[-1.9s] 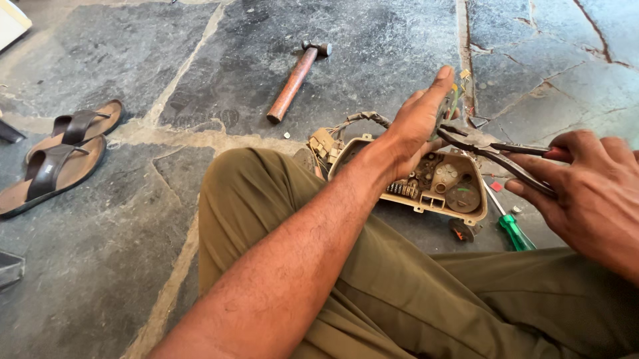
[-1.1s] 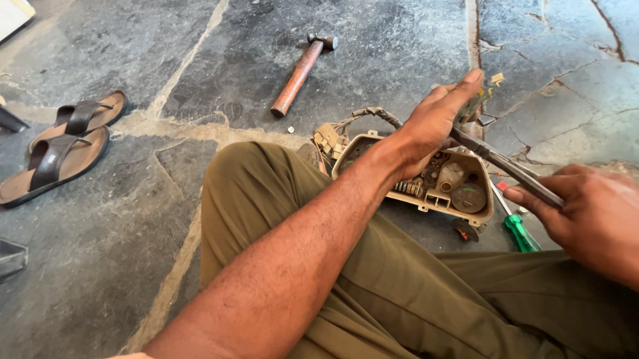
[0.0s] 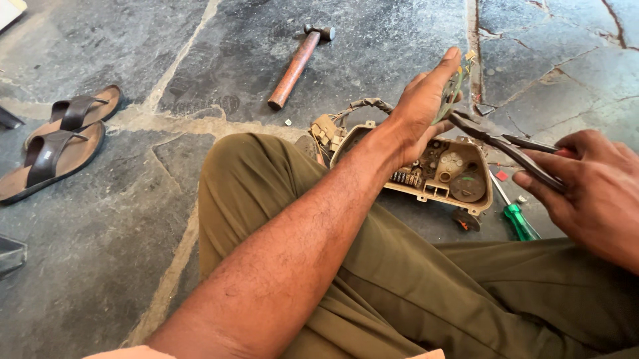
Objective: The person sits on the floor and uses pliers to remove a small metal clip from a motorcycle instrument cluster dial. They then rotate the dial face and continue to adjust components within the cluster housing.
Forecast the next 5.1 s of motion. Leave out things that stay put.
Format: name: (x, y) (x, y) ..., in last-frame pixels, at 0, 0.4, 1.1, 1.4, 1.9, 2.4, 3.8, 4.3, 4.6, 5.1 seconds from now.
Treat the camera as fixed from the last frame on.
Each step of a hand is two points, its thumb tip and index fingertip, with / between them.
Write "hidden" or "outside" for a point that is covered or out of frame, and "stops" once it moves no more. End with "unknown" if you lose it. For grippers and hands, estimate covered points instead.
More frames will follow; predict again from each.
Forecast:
round speedometer dial with wire: (449, 95) (464, 92) (468, 95) (469, 98) (474, 96) (456, 92) (465, 94) (461, 90) (443, 84) (454, 88)
left hand: (451, 55)/(452, 69) (467, 62)/(459, 76) (473, 66)/(461, 81) (476, 68)/(464, 81) (478, 66)/(477, 84) (452, 50)/(476, 78) (467, 61)/(480, 96) (460, 57)/(473, 94) (418, 43)/(460, 68) (442, 50)/(470, 72)
right hand: (518, 177)/(526, 151) (518, 174)/(522, 146) (513, 178)/(525, 149) (510, 181)/(526, 154) (512, 187)/(530, 197) (514, 173)/(508, 187) (511, 177)/(531, 163) (505, 180)/(509, 199) (516, 183)/(526, 189) (517, 170)/(531, 139)

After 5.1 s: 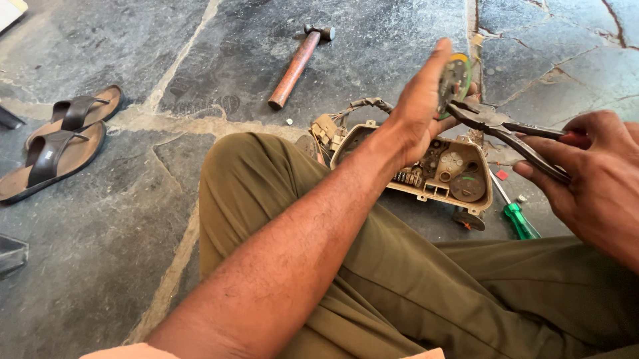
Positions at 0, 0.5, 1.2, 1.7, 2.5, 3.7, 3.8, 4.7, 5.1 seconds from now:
red-handled metal pliers: (503, 129) (503, 135) (505, 147) (499, 146) (498, 127) (506, 147) (506, 149) (505, 151) (502, 131)
round speedometer dial with wire: (453, 86) (466, 85) (470, 91) (452, 84) (447, 85) (468, 89) (469, 90) (448, 93) (455, 83)
left hand: (441, 47)/(469, 69) (467, 54)/(475, 88) (472, 63)/(478, 94) (440, 49)/(473, 75) (437, 46)/(464, 69) (469, 58)/(481, 92) (468, 61)/(485, 84) (441, 57)/(465, 82) (451, 49)/(475, 74)
right hand: (517, 168)/(531, 137) (518, 172)/(531, 145) (508, 176)/(521, 172) (505, 171)/(499, 183) (518, 161)/(523, 135) (506, 177)/(518, 196) (507, 173)/(515, 197) (512, 176)/(504, 183) (514, 169)/(527, 141)

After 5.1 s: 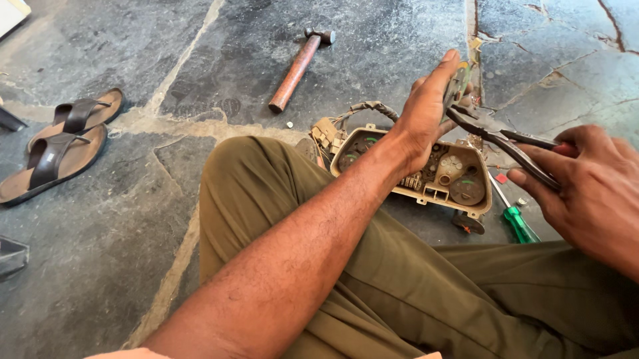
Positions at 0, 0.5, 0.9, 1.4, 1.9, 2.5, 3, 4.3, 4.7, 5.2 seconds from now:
red-handled metal pliers: (501, 138) (501, 139) (500, 145) (513, 134) (510, 123) (513, 126) (517, 125) (509, 141) (515, 127) (518, 125)
left hand: (451, 57)/(475, 81) (463, 60)/(475, 92) (460, 63)/(481, 85) (440, 60)/(466, 89) (455, 64)/(469, 95) (459, 67)/(472, 86) (468, 71)/(460, 85) (464, 69)/(469, 97) (464, 66)/(465, 89) (466, 67)/(459, 83)
right hand: (513, 175)/(526, 147) (514, 176)/(526, 147) (503, 181)/(520, 181) (521, 169)/(530, 159) (519, 165)/(527, 137) (518, 168)/(526, 143) (520, 164)/(530, 143) (527, 174)/(527, 193) (516, 172)/(526, 137) (523, 166)/(533, 129)

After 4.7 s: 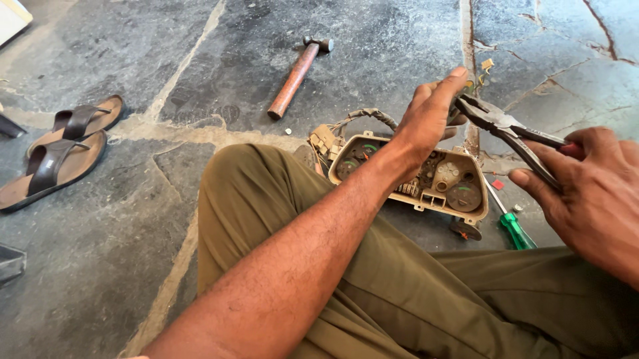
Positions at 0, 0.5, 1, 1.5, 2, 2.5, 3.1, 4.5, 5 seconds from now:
red-handled metal pliers: (511, 132) (514, 130) (514, 132) (515, 137) (542, 146) (544, 152) (536, 160) (526, 159) (507, 131)
round speedometer dial with wire: (461, 97) (462, 97) (464, 98) (462, 101) (468, 89) (469, 86) (469, 79) (457, 70) (430, 89)
left hand: (461, 71)/(463, 93) (463, 73)/(456, 88) (465, 74)/(458, 92) (460, 71)/(467, 94) (498, 94)/(454, 67) (494, 123)/(467, 44) (503, 108)/(457, 36) (492, 85)/(446, 35) (405, 50)/(440, 68)
right hand: (513, 176)/(523, 141) (520, 171)/(529, 134) (516, 172)/(551, 180) (535, 162)/(526, 198) (545, 151)/(516, 166) (552, 152)/(515, 167) (546, 162)/(514, 176) (533, 159)/(504, 176) (510, 169)/(517, 154)

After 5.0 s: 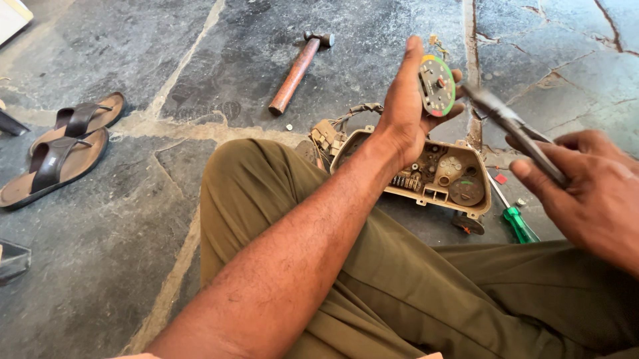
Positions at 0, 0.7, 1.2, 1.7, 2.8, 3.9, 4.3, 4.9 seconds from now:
red-handled metal pliers: (514, 128) (497, 140) (504, 133) (497, 140) (500, 153) (495, 158) (496, 145) (499, 141)
round speedometer dial with wire: (435, 86) (434, 93) (435, 91) (449, 96) (461, 101) (444, 100) (447, 98) (454, 98)
left hand: (410, 46)/(446, 64) (423, 49)/(441, 59) (398, 54)/(446, 68) (439, 70)/(460, 75) (453, 79)/(468, 79) (432, 73)/(447, 73) (436, 74)/(447, 76) (447, 78)/(455, 80)
right hand: (517, 166)/(524, 151) (521, 171)/(517, 138) (533, 171)/(528, 131) (518, 174)/(512, 137) (526, 186)/(535, 181) (506, 186)/(517, 173) (524, 181)/(525, 148) (529, 176)/(527, 142)

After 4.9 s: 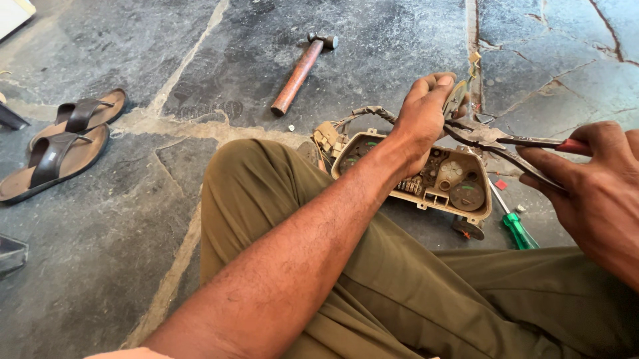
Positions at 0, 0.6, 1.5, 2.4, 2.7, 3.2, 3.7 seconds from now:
red-handled metal pliers: (499, 144) (502, 147) (502, 161) (514, 128) (514, 127) (515, 141) (515, 152)
left hand: (447, 80)/(455, 82) (452, 76)/(458, 76) (458, 76)/(463, 76) (447, 83)/(451, 81) (453, 84)/(455, 76) (458, 89)/(460, 79) (458, 90)/(457, 77)
right hand: (529, 179)/(527, 145) (522, 179)/(531, 152) (516, 189)/(504, 198) (531, 169)/(535, 137) (534, 167)/(542, 132) (524, 180)/(545, 180) (523, 186)/(522, 195)

